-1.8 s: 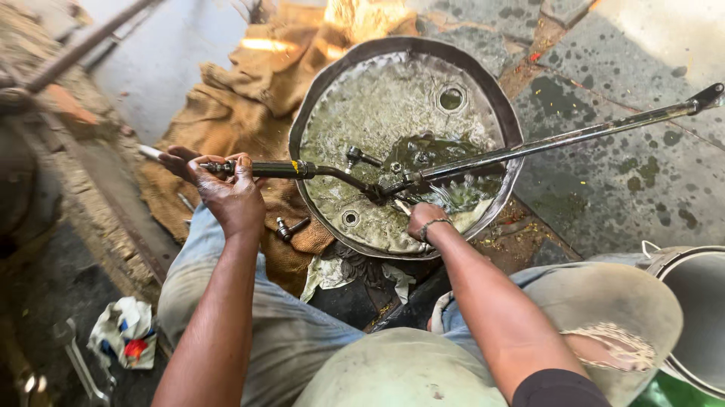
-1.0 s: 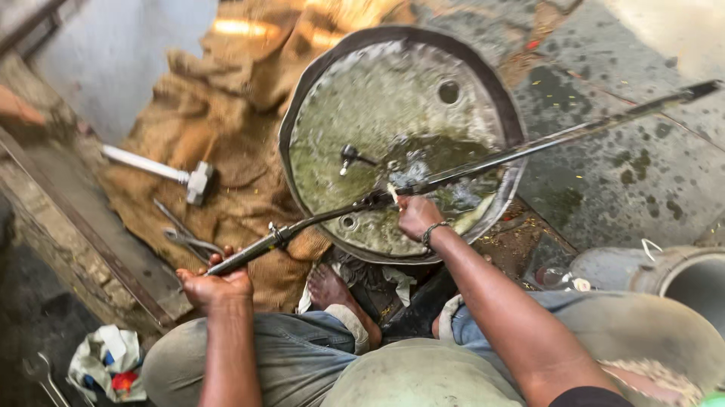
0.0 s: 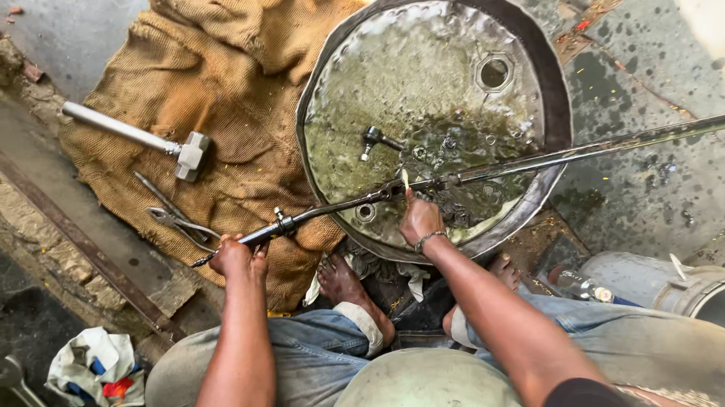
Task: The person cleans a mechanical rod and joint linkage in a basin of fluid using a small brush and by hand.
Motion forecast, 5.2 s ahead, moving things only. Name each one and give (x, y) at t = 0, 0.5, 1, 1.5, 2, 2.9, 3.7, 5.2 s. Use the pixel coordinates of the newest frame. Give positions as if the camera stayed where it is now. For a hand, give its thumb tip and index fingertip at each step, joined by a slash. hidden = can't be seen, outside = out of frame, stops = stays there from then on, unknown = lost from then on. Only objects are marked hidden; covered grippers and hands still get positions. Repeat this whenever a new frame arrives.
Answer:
long metal rod with jointed linkage: (444, 181) (446, 180) (447, 181) (447, 179) (473, 171) (420, 182) (472, 176) (454, 175)
small cream-colored toothbrush: (406, 184) (486, 193) (402, 189) (401, 198) (403, 187) (409, 185) (409, 187) (396, 193)
left hand: (227, 234)/(226, 240) (224, 238)/(231, 237) (224, 236)/(226, 237) (225, 233)/(232, 234) (223, 219)/(204, 229) (226, 222)/(215, 231) (231, 221)/(231, 222) (231, 219)/(219, 228)
right hand: (407, 218)/(409, 219) (462, 220)/(459, 219) (403, 216)/(404, 221) (417, 212)/(409, 205) (423, 183)/(426, 191) (436, 176)/(420, 182) (429, 186)/(432, 192) (414, 223)/(404, 216)

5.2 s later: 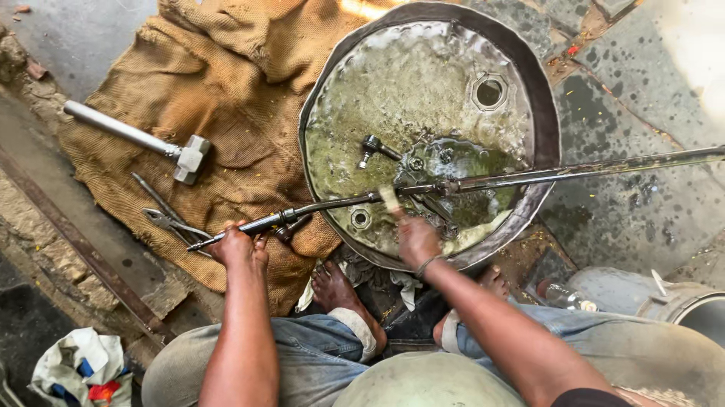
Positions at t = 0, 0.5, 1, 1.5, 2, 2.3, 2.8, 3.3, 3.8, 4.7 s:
small cream-colored toothbrush: (392, 202) (401, 194) (397, 204) (439, 195) (415, 203) (418, 209) (440, 219) (454, 189) (459, 185) (455, 194)
right hand: (409, 233)/(399, 225) (408, 226)/(399, 217) (407, 224)/(406, 229) (439, 230)/(440, 214) (436, 229)/(430, 225) (438, 234)/(431, 222) (451, 238)/(445, 219) (460, 223)/(457, 199) (464, 219)/(460, 201) (460, 221)/(458, 206)

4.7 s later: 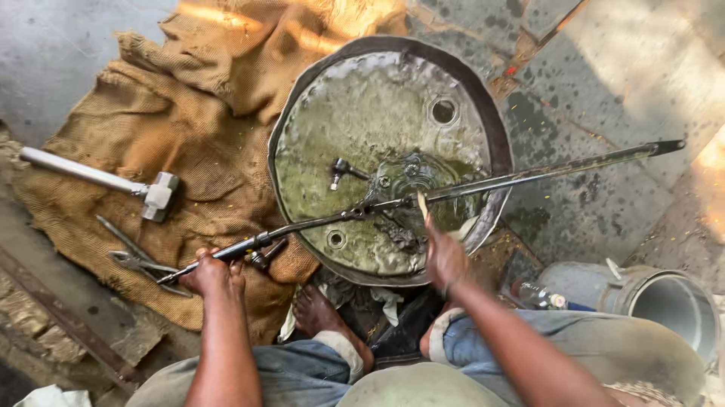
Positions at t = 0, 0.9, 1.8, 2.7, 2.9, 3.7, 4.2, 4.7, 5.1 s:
long metal rod with jointed linkage: (410, 201) (429, 194) (428, 195) stops
small cream-colored toothbrush: (424, 207) (409, 194) (416, 201) (380, 217) (388, 216) (381, 203) (354, 213) (387, 206) (385, 208)
right hand: (431, 232)/(428, 218) (439, 225)/(415, 200) (451, 220)/(430, 204) (388, 243)/(385, 234) (396, 243)/(392, 230) (385, 234)/(383, 233) (373, 246)/(370, 247) (396, 234)/(394, 220) (400, 234)/(390, 221)

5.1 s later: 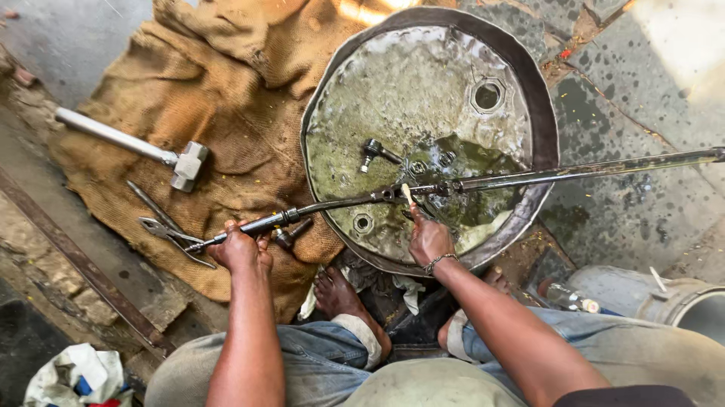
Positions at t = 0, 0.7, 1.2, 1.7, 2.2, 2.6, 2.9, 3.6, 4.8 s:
long metal rod with jointed linkage: (451, 187) (470, 184) (440, 190) (481, 192) (462, 194) (445, 189) (454, 191) stops
small cream-colored toothbrush: (409, 197) (407, 191) (421, 198) (410, 201) (406, 203) (420, 205) (417, 204) (424, 194) (401, 206)
right hand: (422, 225)/(413, 211) (425, 190)/(430, 202) (450, 206)/(441, 208) (429, 203)/(432, 207) (418, 209)/(421, 212) (442, 211)/(442, 215) (439, 209)/(425, 207) (439, 224)/(433, 213) (427, 220)/(412, 211)

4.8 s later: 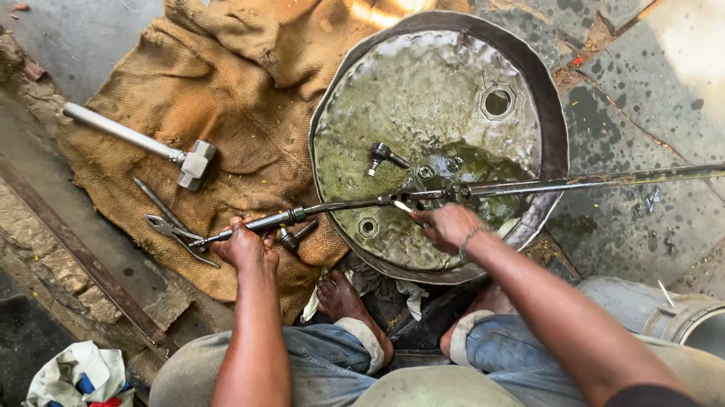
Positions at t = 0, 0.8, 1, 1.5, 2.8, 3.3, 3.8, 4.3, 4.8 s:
long metal rod with jointed linkage: (458, 192) (460, 194) (454, 191) (462, 191) (460, 186) (456, 180) (454, 183) (474, 184) (460, 185)
small cream-colored toothbrush: (406, 208) (417, 220) (422, 224) (413, 216) (485, 224) (443, 219) (432, 188) (413, 186) (412, 190)
left hand: (235, 220)/(217, 233) (237, 222)/(226, 234) (231, 223)/(222, 234) (240, 216)/(232, 224) (232, 216)/(226, 226) (235, 210)/(225, 220) (240, 211)/(233, 219) stops
right hand: (432, 222)/(416, 213) (409, 211)/(400, 209) (415, 212)/(403, 209) (410, 203)/(400, 194) (502, 226)/(497, 220) (458, 241)/(451, 239) (452, 200)/(452, 194) (432, 193)/(430, 198) (437, 198)/(427, 190)

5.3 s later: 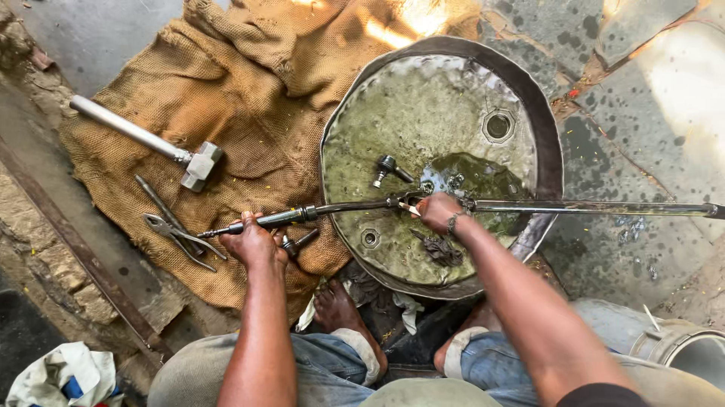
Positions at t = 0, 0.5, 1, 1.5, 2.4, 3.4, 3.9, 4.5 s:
small cream-colored toothbrush: (413, 210) (423, 221) (463, 244) (421, 202) (414, 215) (413, 207) (410, 205) (415, 215)
right hand: (425, 208)/(422, 215) (433, 227)/(420, 229) (467, 253)/(464, 243) (432, 230)/(434, 240) (428, 241)/(420, 223) (431, 217)/(422, 208) (431, 220)/(420, 208) (436, 224)/(425, 219)

